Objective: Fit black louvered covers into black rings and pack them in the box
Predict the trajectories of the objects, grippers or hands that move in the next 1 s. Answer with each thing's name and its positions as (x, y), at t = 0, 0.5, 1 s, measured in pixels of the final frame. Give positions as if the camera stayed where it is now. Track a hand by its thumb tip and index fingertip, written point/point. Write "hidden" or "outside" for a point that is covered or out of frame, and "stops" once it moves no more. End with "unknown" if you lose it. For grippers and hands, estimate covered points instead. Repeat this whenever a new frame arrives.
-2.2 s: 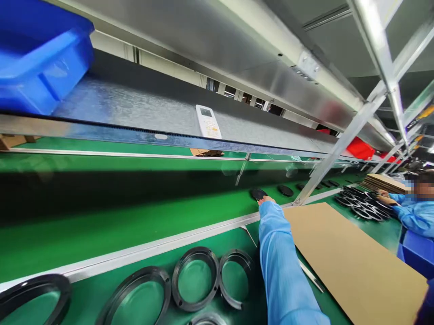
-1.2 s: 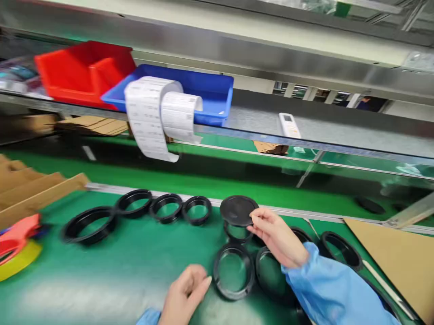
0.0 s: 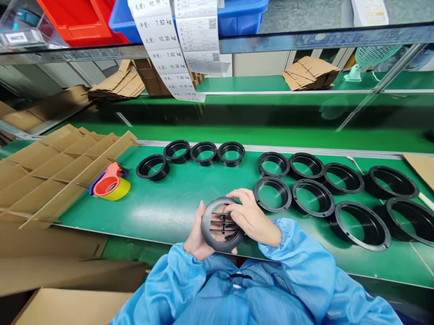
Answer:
black round louvered cover: (222, 225) (220, 208) (230, 228)
left hand: (206, 202)/(235, 208) (208, 191)/(230, 196) (224, 202)/(234, 212)
right hand: (232, 213)/(221, 214) (222, 239)/(222, 201) (226, 246)/(221, 208)

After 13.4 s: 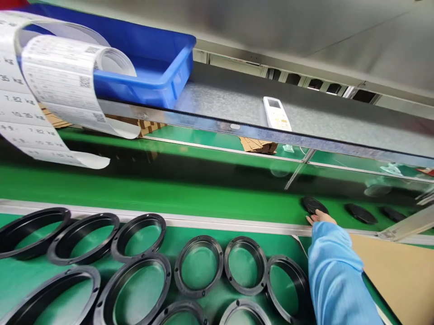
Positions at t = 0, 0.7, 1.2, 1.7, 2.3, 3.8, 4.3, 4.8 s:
black round louvered cover: (314, 206) (242, 203) hidden hidden hidden hidden hidden hidden
right hand: (316, 197)/(315, 199) (255, 210)/(261, 209) unknown

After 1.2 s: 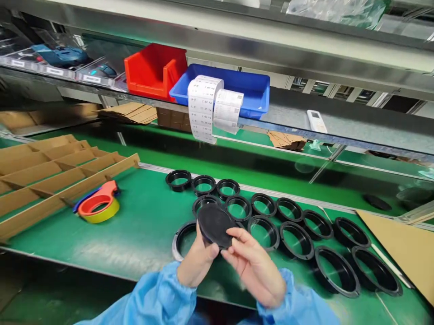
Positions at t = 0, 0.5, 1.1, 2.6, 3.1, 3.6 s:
black round louvered cover: (217, 225) (210, 259) (217, 260) (166, 251) (147, 257) outside
black plastic ring: (189, 242) (189, 242) (189, 242) (168, 263) (148, 295) outside
left hand: (214, 247)/(209, 212) (195, 235)/(216, 237) (202, 237)/(221, 241) (148, 252)/(152, 249) (118, 273)/(125, 273) outside
right hand: (234, 244)/(231, 236) (232, 249)/(222, 237) (239, 239)/(221, 246) (159, 281)/(167, 230) (139, 277)/(145, 232) outside

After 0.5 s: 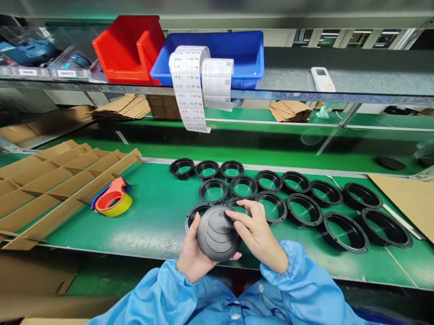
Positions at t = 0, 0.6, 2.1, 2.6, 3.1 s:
black round louvered cover: (218, 234) (225, 234) (179, 231) (162, 238) (108, 313)
black plastic ring: (199, 221) (199, 221) (185, 240) (172, 266) (151, 306)
left hand: (201, 215)/(222, 215) (209, 215)/(228, 218) (162, 234)/(166, 231) (140, 253)/(147, 252) (90, 324)/(89, 314)
right hand: (238, 223)/(228, 213) (244, 213)/(228, 221) (178, 255)/(177, 214) (158, 254)/(155, 217) outside/(75, 317)

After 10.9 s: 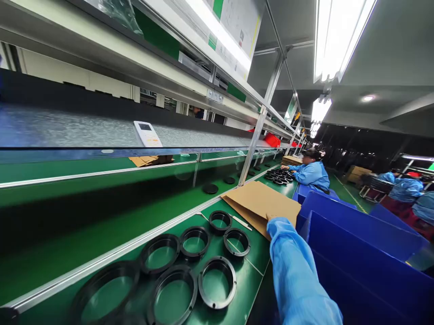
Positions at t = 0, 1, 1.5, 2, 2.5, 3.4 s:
large flat cardboard sheet: (263, 202) (260, 211) stops
black round louvered cover: (210, 189) hidden hidden outside hidden hidden

